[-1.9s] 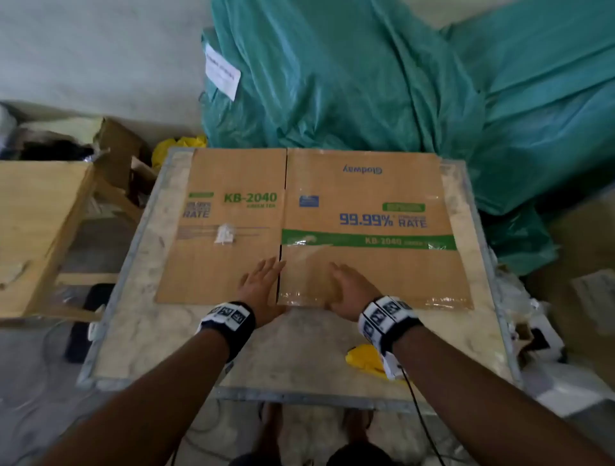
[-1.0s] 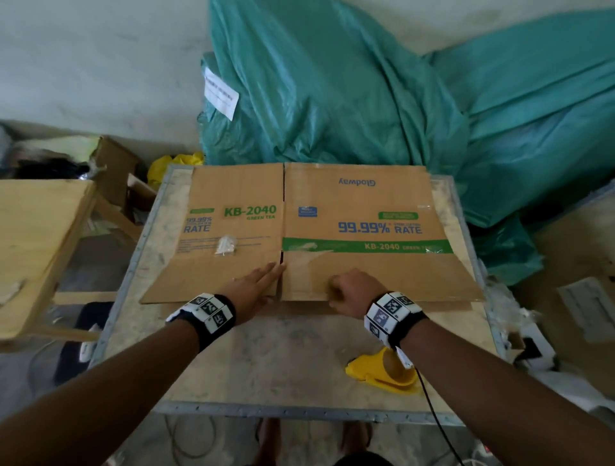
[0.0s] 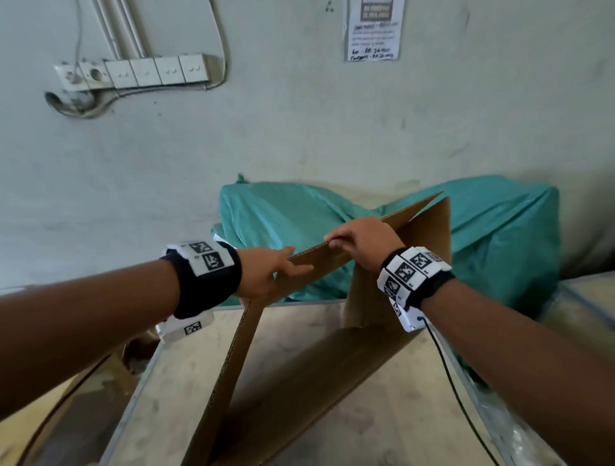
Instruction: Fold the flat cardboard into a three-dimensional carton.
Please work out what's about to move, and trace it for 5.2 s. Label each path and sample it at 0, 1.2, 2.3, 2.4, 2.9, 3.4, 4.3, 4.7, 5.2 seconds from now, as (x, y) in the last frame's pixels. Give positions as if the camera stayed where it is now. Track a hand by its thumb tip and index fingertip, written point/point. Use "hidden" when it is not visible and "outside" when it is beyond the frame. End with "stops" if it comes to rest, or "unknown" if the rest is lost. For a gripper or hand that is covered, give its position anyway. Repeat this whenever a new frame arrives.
brown cardboard carton: (322, 336) (306, 311) (331, 330) (331, 328) (329, 318) (328, 310) (337, 333) (338, 321) (338, 334)
left hand: (267, 275)/(312, 267) (229, 272)/(249, 227) (244, 284)/(250, 236) (246, 283)/(249, 238) unknown
right hand: (328, 241)/(325, 238) (436, 288)/(405, 248) (432, 326)/(407, 244) (428, 310)/(403, 229) (415, 334)/(377, 261) (404, 355)/(368, 283) (403, 352)/(361, 281) (397, 328)/(363, 244) (388, 324)/(366, 289)

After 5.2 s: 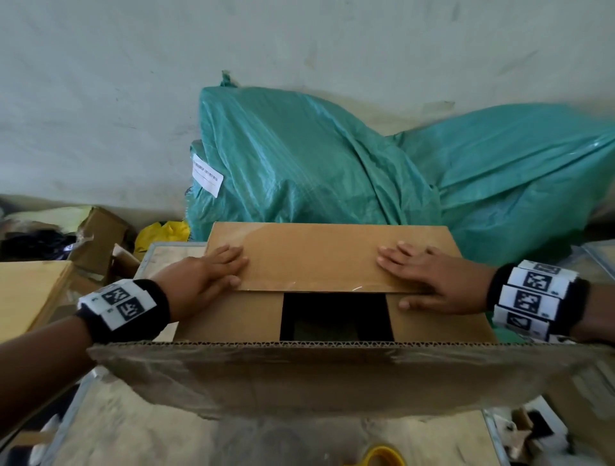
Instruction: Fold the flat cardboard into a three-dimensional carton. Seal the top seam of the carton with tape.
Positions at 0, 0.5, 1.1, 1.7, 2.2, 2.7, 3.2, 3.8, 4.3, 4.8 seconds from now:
brown cardboard carton: (336, 317) (334, 318) (332, 339) (329, 328) (332, 330) (336, 314) (335, 313) (332, 329) stops
yellow tape dispenser: (381, 456) (381, 456) (381, 456) (381, 456) (381, 456) (364, 458) (362, 454) (352, 425) (347, 390) (331, 354)
left hand: (234, 281)/(250, 258) (224, 272)/(239, 240) (224, 405)/(250, 308) (248, 363)/(248, 295) (248, 357)/(249, 294) (248, 355)/(249, 295) (249, 356)/(248, 294) (260, 372)/(257, 300) outside/(337, 426) (280, 405)/(290, 390)
right hand: (401, 308)/(378, 258) (418, 283)/(396, 223) (393, 386)/(379, 285) (361, 361)/(369, 286) (343, 420)/(355, 331) outside outside outside outside outside/(384, 445)

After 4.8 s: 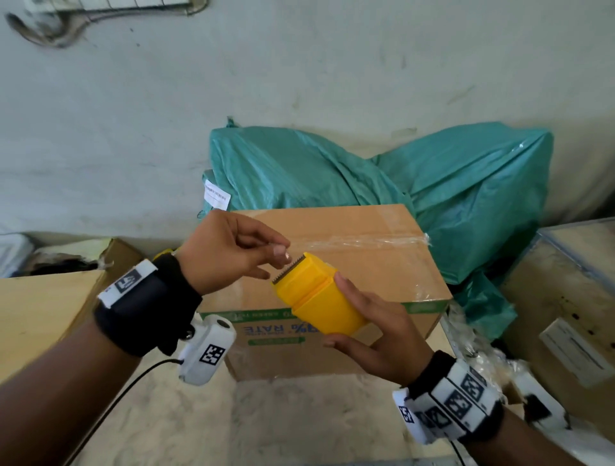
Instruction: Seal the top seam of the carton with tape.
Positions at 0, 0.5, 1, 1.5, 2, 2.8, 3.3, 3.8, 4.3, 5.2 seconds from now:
brown cardboard carton: (322, 283) (322, 283) (322, 283) (322, 283) (320, 271) (324, 267) (329, 274) (334, 271) (337, 274) (327, 268)
yellow tape dispenser: (322, 296) (288, 228) (261, 225) (257, 230) (260, 231) (317, 227) (321, 230) (373, 222) (376, 229) (423, 226)
left hand: (282, 249)/(287, 243) (187, 229)/(193, 228) (203, 255)/(208, 257) (218, 291)/(217, 288) (229, 228)/(224, 221) (236, 239)/(229, 221) (284, 243)/(272, 222) (286, 248)/(273, 224) (332, 238)/(317, 217) (352, 235)/(336, 214)
right hand: (325, 341)/(339, 269) (298, 258)/(272, 199) (259, 236)/(241, 212) (250, 239)/(237, 217) (253, 242)/(238, 219) (306, 233)/(295, 215) (309, 237)/(298, 217) (365, 227)/(346, 210) (367, 235)/(350, 222) (416, 230)/(393, 212)

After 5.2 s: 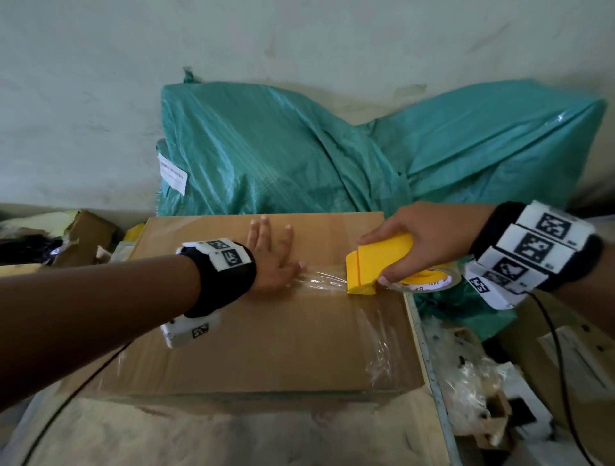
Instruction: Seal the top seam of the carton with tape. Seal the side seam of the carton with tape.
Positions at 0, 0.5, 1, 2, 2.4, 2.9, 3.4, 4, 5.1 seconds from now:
brown cardboard carton: (259, 312) (247, 316) (244, 309) (242, 308) (242, 313) (238, 309) (256, 313) stops
yellow tape dispenser: (394, 265) (409, 270) (452, 268) (470, 289) (456, 327) (459, 332) (496, 325) (373, 355) (356, 356)
left hand: (302, 260)/(287, 225) (336, 268)/(324, 228) (340, 261)/(322, 221) (388, 271)/(376, 232) (389, 277)/(377, 236) (387, 274)/(375, 230) (421, 236)/(418, 201) (308, 395)/(354, 348) (348, 197)/(347, 200)
right hand: (378, 279)/(355, 238) (403, 288)/(369, 240) (444, 284)/(415, 244) (470, 305)/(437, 263) (442, 332)/(430, 301) (456, 359)/(473, 304) (482, 381)/(537, 294) (349, 398)/(435, 327) (322, 402)/(426, 340)

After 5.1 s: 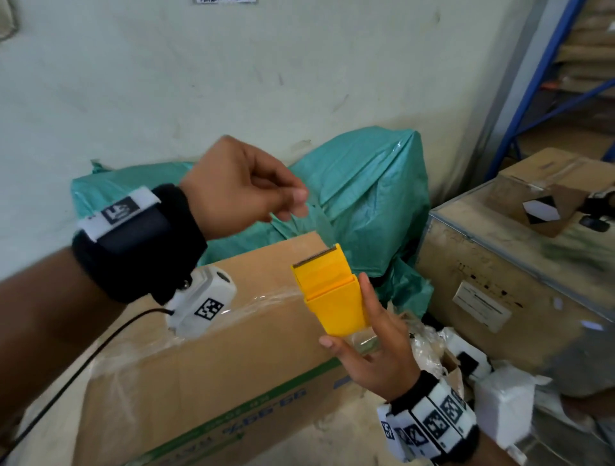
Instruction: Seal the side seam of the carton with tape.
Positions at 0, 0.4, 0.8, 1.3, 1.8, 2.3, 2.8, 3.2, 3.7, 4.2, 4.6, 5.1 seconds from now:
brown cardboard carton: (221, 365) (221, 365) (221, 365) (221, 365) (221, 365) (239, 348) (229, 356) (229, 353) (229, 350) (228, 362) (229, 364) (231, 357)
yellow tape dispenser: (333, 293) (339, 264) (329, 246) (321, 238) (325, 256) (343, 282) (344, 280) (365, 314) (363, 315) (387, 357) (388, 363) (399, 396)
left hand: (303, 194)/(302, 197) (296, 189)/(293, 193) (298, 228)/(295, 229) (296, 229)/(288, 226) (309, 248)/(304, 230) (315, 255)/(310, 225) (326, 274)/(317, 236) (327, 274)/(317, 235) (341, 290)/(335, 258) (338, 286)/(334, 255) (362, 317)/(360, 279) (359, 319)/(358, 280)
right hand: (323, 334)/(365, 264) (333, 297)/(353, 234) (317, 253)/(320, 227) (313, 244)/(316, 226) (315, 245)/(317, 243) (330, 275)/(344, 249) (332, 277)/(336, 251) (353, 313)/(366, 272) (349, 315)/(363, 275) (378, 367)/(390, 309) (381, 380)/(388, 317) (392, 427)/(402, 353)

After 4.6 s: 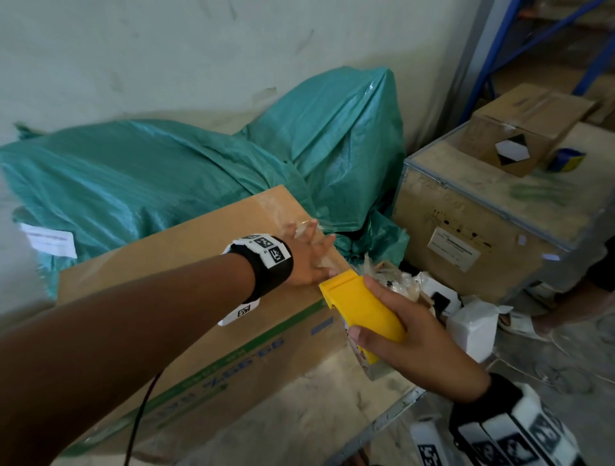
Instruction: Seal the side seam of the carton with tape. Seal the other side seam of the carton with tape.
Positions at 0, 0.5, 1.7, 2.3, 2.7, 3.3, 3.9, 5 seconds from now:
brown cardboard carton: (207, 331) (208, 327) (207, 322) (210, 315) stops
yellow tape dispenser: (363, 315) (375, 345) (371, 345) (339, 259) (299, 229) (109, 323) (29, 336) (13, 319)
left hand: (337, 272)/(334, 234) (334, 274)/(332, 235) (335, 259)/(321, 232) (338, 212)/(338, 205) (277, 186)/(282, 171) (58, 232)/(58, 225) (62, 248)/(65, 245) (95, 258)/(110, 237)
right hand: (356, 334)/(363, 270) (369, 375)/(377, 304) (357, 401)/(390, 318) (329, 307)/(368, 216) (297, 277)/(332, 182) (112, 391)/(140, 281) outside/(59, 282) outside/(20, 276)

